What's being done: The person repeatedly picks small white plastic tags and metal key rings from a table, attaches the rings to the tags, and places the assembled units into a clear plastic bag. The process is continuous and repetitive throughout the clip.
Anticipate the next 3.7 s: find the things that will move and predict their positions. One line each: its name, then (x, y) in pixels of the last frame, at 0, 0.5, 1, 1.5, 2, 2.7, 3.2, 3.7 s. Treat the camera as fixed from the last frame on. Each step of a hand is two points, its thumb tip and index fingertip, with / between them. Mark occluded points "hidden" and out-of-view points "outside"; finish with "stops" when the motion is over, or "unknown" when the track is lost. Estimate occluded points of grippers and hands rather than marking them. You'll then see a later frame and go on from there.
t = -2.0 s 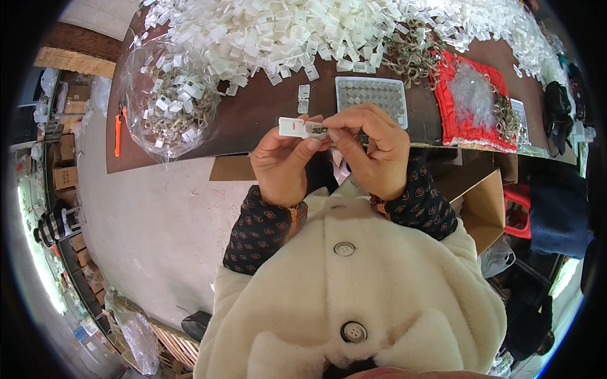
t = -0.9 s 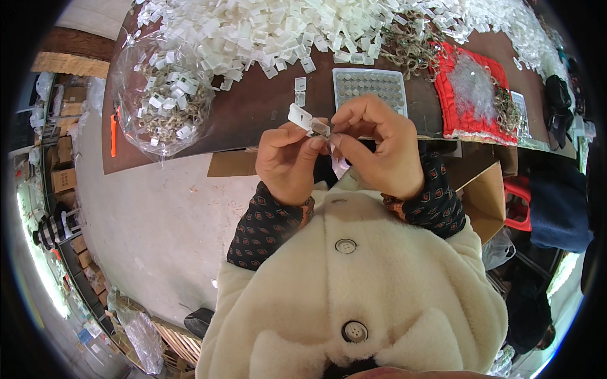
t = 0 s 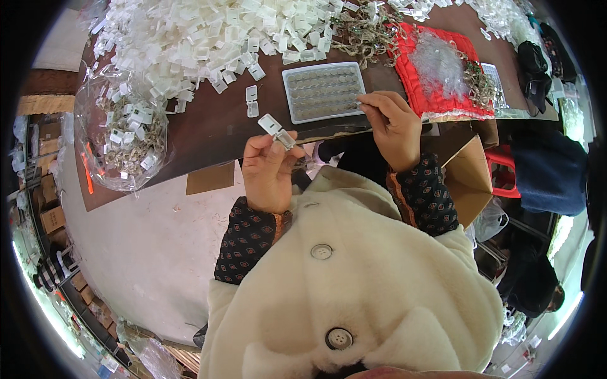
white hinged plastic case: (277, 132) (306, 124) (310, 124) (307, 128) (306, 125) (304, 137) (292, 140) (306, 140)
twine LED string with circuit board: (302, 161) (322, 163) (325, 169) (322, 168) (324, 167) (301, 182) (302, 168) (312, 168)
left hand: (272, 146)/(269, 138) (298, 140)/(296, 127) (305, 144)/(302, 130) (298, 143)/(298, 133) (297, 142)/(295, 131) (290, 148)/(295, 141) (280, 140)/(295, 128) (291, 139)/(305, 133)
right hand: (365, 106)/(363, 97) (351, 108)/(352, 101) (333, 138)/(324, 131) (349, 114)/(347, 101) (328, 130)/(325, 123) (308, 126)/(296, 120) (308, 151)/(301, 144) (332, 161)/(324, 142)

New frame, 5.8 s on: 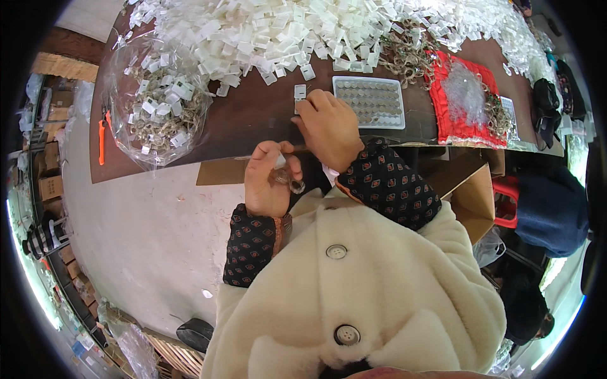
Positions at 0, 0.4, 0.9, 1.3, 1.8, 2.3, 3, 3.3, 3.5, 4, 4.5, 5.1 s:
white hinged plastic case: (279, 161) hidden hidden hidden (323, 128) (310, 140) (304, 144) (306, 146) (303, 146) hidden hidden hidden
white hinged plastic case: (300, 98) (306, 124) (323, 127) (324, 125) (336, 115) (325, 122) (318, 119) (322, 125) (315, 123) (325, 124) (328, 133) (336, 128)
twine LED string with circuit board: (289, 181) (321, 172) (324, 168) (325, 167) hidden hidden hidden hidden hidden hidden hidden hidden
twine LED string with circuit board: hidden hidden (400, 53) (420, 44) (375, 103) (343, 127) (335, 132) (339, 142) (333, 151) (337, 170) (339, 168) (352, 161)
left hand: (270, 149)/(280, 143) (301, 132)/(313, 124) (313, 134)/(323, 128) (315, 134)/(322, 128) (333, 129)/(335, 110) (327, 137)/(321, 121) (325, 138)/(311, 126) (324, 140)/(313, 131) (317, 137)/(308, 129) (321, 142)/(317, 134) (320, 147)/(321, 139) (327, 141)/(330, 133)
right hand: (301, 118)/(302, 110) (331, 145)/(329, 134) (399, 54)/(403, 47) (419, 41)/(420, 37) (377, 114)/(379, 98) (357, 133)/(355, 122) (343, 142)/(338, 124) (350, 139)/(355, 127) (340, 144)/(342, 128) (347, 149)/(343, 130) (379, 126)/(380, 116) (370, 128)/(368, 116)

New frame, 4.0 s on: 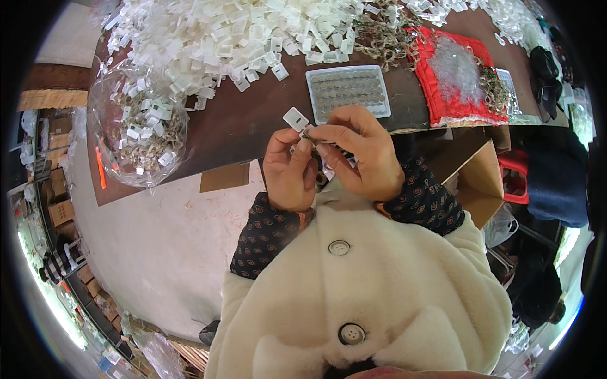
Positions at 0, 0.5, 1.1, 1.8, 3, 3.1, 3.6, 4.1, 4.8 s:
white hinged plastic case: (301, 124) (307, 132) (314, 126) (311, 120) (298, 123) (295, 119) (319, 134) (314, 136) (351, 137)
twine LED string with circuit board: (319, 171) (324, 166) (336, 158) (331, 165) (315, 172) (311, 169) (331, 172) (322, 172) (351, 172)
left hand: (299, 143)/(295, 135) (302, 147)/(302, 138) (307, 140)/(311, 131) (305, 138)/(311, 129) (291, 132)/(297, 132) (286, 130)/(294, 130) (303, 150)/(312, 140) (301, 136)/(318, 119) (338, 132)/(354, 124)
right hand: (326, 147)/(317, 129) (362, 116)/(362, 106) (351, 121)/(346, 109) (336, 143)/(322, 132) (323, 150)/(319, 135) (320, 152)/(313, 133) (332, 131)/(332, 123) (329, 145)/(322, 140) (361, 150)/(366, 139)

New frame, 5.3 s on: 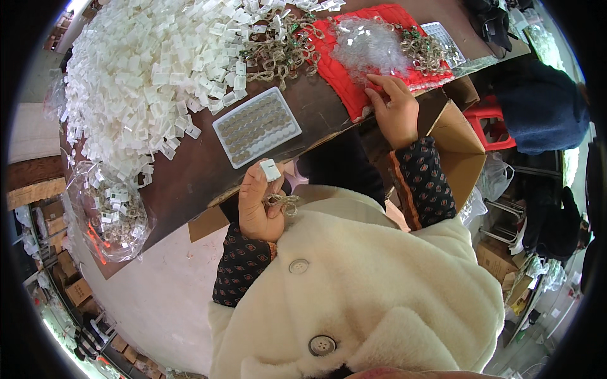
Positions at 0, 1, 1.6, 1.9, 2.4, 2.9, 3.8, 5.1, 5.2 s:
white hinged plastic case: (269, 171) (265, 172) (253, 175) (250, 183) (247, 184) (232, 181) hidden hidden hidden
white hinged plastic case: hidden hidden hidden hidden hidden (226, 103) (217, 163) (220, 164) (214, 165)
twine LED string with circuit board: (283, 202) (279, 204) (265, 208) (262, 208) (259, 211) (250, 206) (240, 203) (241, 208) hidden
twine LED string with circuit board: hidden hidden hidden hidden hidden hidden hidden (254, 48) (231, 121)
left hand: (256, 170)/(273, 163) (251, 176)/(264, 166) (240, 184)/(245, 168) (242, 189)/(245, 172) (240, 189)/(239, 172) (212, 180)/(226, 166) (216, 175)/(220, 167) (216, 177)/(221, 160) (214, 180)/(213, 163)
right hand: (369, 88)/(370, 77) (371, 77)/(370, 65) (273, 163)/(258, 158) (261, 169)/(256, 165) (256, 178)/(248, 170) (230, 107)/(228, 101) (257, 83)/(254, 79) (264, 48)/(254, 43) (240, 122)/(230, 110)

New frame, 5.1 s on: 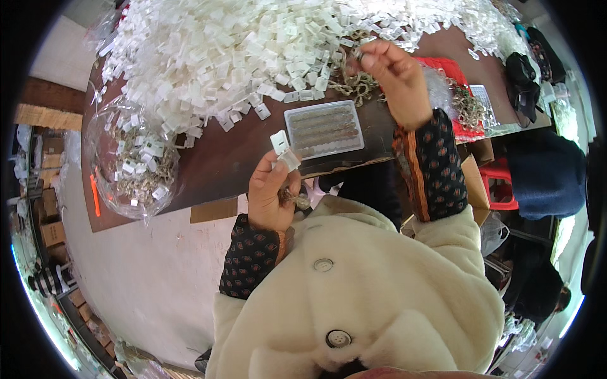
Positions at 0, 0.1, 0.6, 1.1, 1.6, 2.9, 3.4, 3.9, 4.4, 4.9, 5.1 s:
white hinged plastic case: hidden hidden (265, 177) (270, 182) (266, 187) (259, 190) hidden hidden hidden hidden hidden
white hinged plastic case: (285, 152) (284, 149) (282, 157) (284, 164) (282, 170) (268, 160) (267, 159) (267, 156) (270, 161) (265, 164) (263, 162)
twine LED string with circuit board: (355, 61) (322, 115) (299, 149) (311, 145) (296, 169) (280, 174) (288, 175) (281, 176) (297, 175) (285, 187) (278, 182)
left hand: (279, 162)/(285, 148) (281, 163)/(282, 148) (282, 172)/(277, 156) (288, 177)/(286, 162) (283, 183)/(275, 168) (276, 178)/(262, 170) (269, 175)/(266, 169) (266, 171)/(269, 165) (273, 179)/(263, 172) (261, 179)/(266, 173) (255, 181)/(268, 171)
right hand: (365, 65)/(356, 56) (331, 119)/(323, 105) (304, 159)/(295, 140) (308, 158)/(302, 135) (308, 172)/(300, 164) (295, 180)/(283, 168) (294, 172)/(302, 167) (293, 180)/(283, 166) (296, 174)/(296, 167) (286, 189)/(286, 179) (288, 186)/(278, 175)

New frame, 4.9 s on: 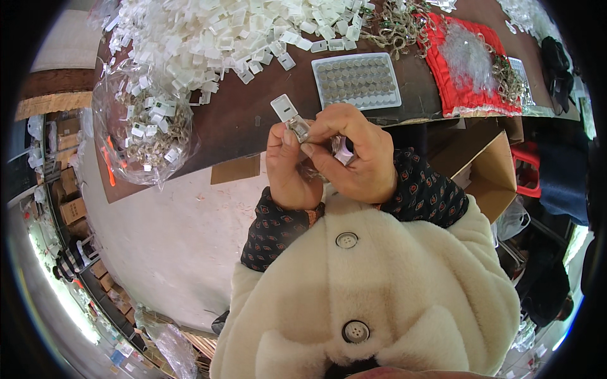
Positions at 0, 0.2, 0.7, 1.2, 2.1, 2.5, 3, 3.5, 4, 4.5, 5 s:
white hinged plastic case: (290, 117) (288, 115) (283, 115) (302, 121) (316, 121) (320, 118) (321, 118) (323, 121) (316, 121) (305, 119) (308, 120)
twine LED string with circuit board: (313, 144) (305, 138) (320, 134) (325, 142) (332, 146) (331, 152) (331, 152) (332, 156) (329, 154) stops
left hand: (285, 134)/(291, 129) (278, 137)/(293, 126) (277, 130)/(284, 126) (296, 134)/(301, 126) (310, 139)/(306, 127) (313, 138)/(312, 129) (315, 136)/(312, 127) (316, 139)/(313, 130) (307, 136)/(304, 127) (297, 134)/(295, 126) (303, 138)/(302, 130)
right hand: (313, 147)/(315, 134) (316, 143)/(306, 129) (314, 151)/(320, 111) (359, 110)/(353, 101) (336, 132)/(326, 124) (335, 137)/(325, 125) (335, 135)/(326, 128) (332, 134)/(327, 131) (328, 123)/(330, 105) (338, 109)/(331, 103) (323, 125)/(318, 119)

